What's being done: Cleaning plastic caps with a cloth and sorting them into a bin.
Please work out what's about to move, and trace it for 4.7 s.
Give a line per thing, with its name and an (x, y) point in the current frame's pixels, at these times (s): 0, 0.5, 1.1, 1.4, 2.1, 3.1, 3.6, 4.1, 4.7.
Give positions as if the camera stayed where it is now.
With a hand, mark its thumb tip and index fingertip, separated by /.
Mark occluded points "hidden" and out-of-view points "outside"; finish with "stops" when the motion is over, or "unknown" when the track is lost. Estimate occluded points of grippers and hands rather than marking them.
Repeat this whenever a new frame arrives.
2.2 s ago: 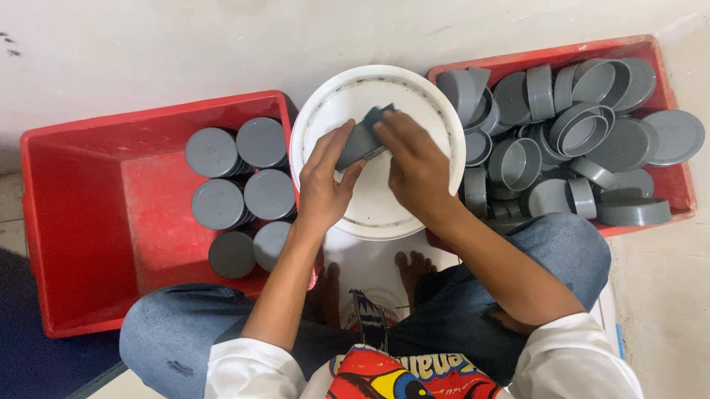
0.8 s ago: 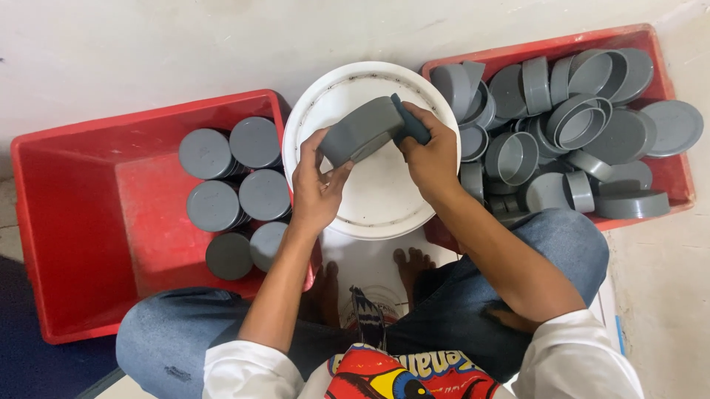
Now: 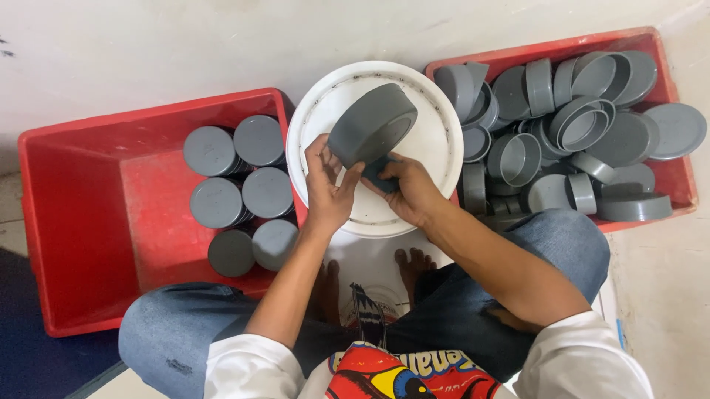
gray plastic cap: (373, 125) (369, 123) (362, 138) (365, 137) (368, 140) (380, 128) (368, 137) (375, 142) (373, 154)
dark blue cloth: (380, 174) (404, 149) (383, 114) (366, 130) (384, 110) (356, 142) (379, 108) (410, 115) (412, 138)
left hand: (360, 164)/(333, 134) (356, 160)/(331, 125) (356, 163)/(342, 127) (364, 163)/(347, 124) (368, 165)/(352, 129) (368, 164)/(356, 130) (371, 165)/(350, 128) (353, 160)/(336, 128) (352, 157)/(338, 134)
right hand: (378, 174)/(369, 152) (399, 155)/(393, 124) (409, 139)/(383, 116) (385, 147)/(363, 142) (413, 135)/(386, 114) (368, 162)/(349, 162) (396, 125)/(377, 115) (420, 136)/(411, 100) (416, 155)/(413, 125)

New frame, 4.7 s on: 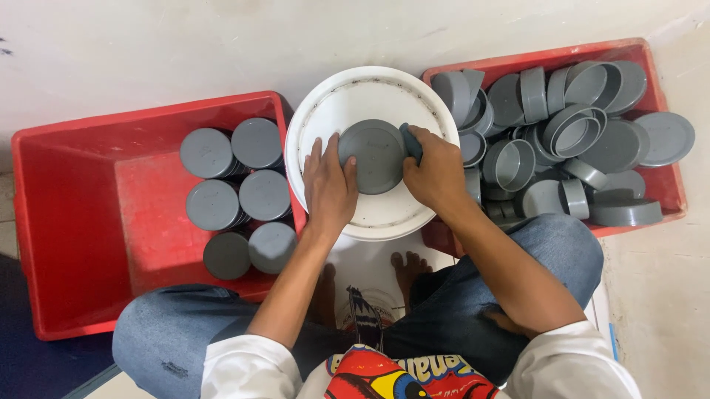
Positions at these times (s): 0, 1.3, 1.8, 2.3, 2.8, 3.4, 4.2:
dark blue cloth: (410, 141) (383, 125) (382, 123) (371, 123) (365, 157) (371, 161) (396, 173)
left hand: (352, 158)/(337, 136) (374, 200)/(338, 127) stops
right hand: (415, 157)/(412, 127) (387, 145)/(383, 132) (386, 142)/(381, 130) (374, 140)/(366, 129) (365, 182)/(354, 171) (380, 187)/(362, 179) (411, 188)/(397, 188)

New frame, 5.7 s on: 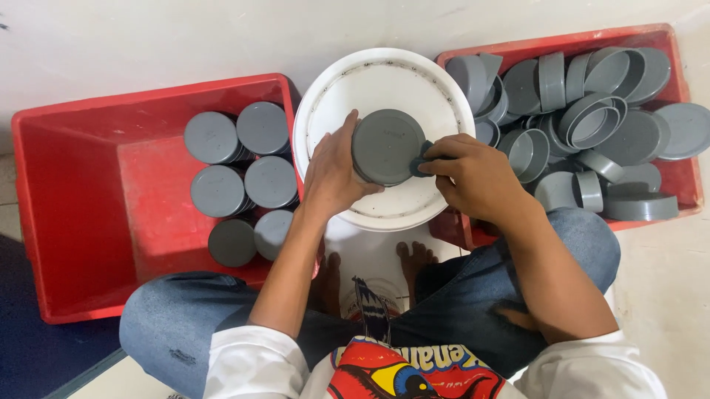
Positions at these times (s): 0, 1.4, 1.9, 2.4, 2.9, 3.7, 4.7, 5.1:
dark blue cloth: (422, 161) (366, 155) (392, 115) (395, 115) (386, 158) (369, 136) (412, 143) (415, 119)
right hand: (440, 176)/(427, 173) (368, 176)/(355, 168) (398, 134)/(388, 124) (402, 128)/(394, 121) (392, 174)/(378, 169) (364, 174)/(366, 149) (422, 157)/(417, 144) (418, 136)/(422, 132)

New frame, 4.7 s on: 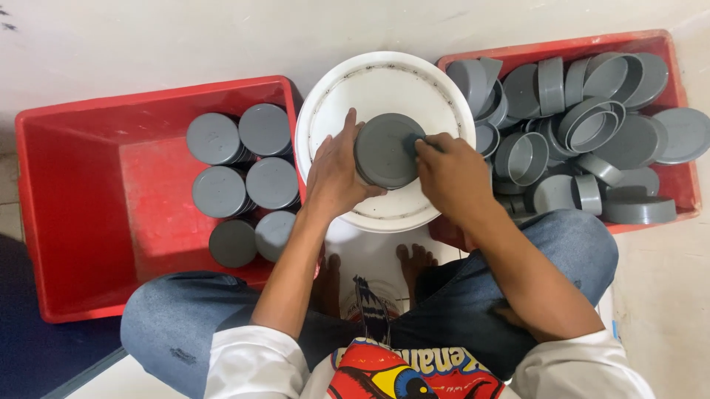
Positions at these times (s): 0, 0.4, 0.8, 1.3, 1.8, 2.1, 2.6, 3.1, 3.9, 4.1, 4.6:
gray plastic cap: (390, 150) (377, 148) (372, 149) (356, 150) (201, 196) (177, 224) (219, 245) (234, 243) (230, 243) stops
dark blue cloth: (413, 145) (414, 121) (427, 133) stops
left hand: (382, 193)/(353, 112) (374, 190)/(348, 119) (357, 193)/(336, 112) (334, 201)/(304, 112) (186, 249)/(127, 169) (159, 270)/(132, 212) (202, 279)/(192, 242) (209, 262)/(206, 233) (202, 263)/(193, 229) (197, 258)/(184, 228) (163, 245)/(143, 215)
right hand: (422, 158)/(417, 146) (418, 138)/(422, 134) (413, 175)/(404, 141) (382, 188)/(381, 152) (241, 234)/(226, 193) (206, 250)/(191, 221) (235, 260)/(227, 242) (248, 257)/(243, 240) (246, 258)/(244, 237) (252, 251)/(245, 227) (243, 245)/(240, 222)

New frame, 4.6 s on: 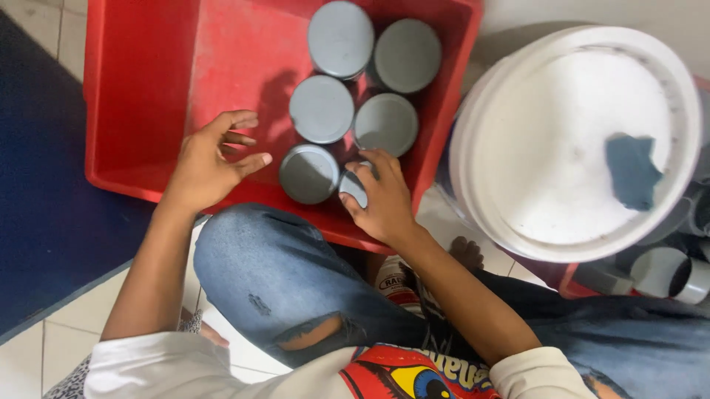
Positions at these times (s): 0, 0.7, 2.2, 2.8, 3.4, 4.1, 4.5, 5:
gray plastic cap: (663, 224) (663, 224) (682, 232) outside outside (620, 201) (592, 191) (627, 199)
left hand: (266, 163)/(254, 117) (542, 222)/(613, 144) (619, 237)/(707, 208) outside outside (621, 183)/(556, 168) (581, 195)/(535, 165) (583, 242)/(616, 146)
right hand: (342, 194)/(349, 168) (647, 232)/outside (636, 251)/(692, 229) outside outside (644, 222)/(653, 199) (615, 212)/(616, 195) (626, 194)/(653, 161)

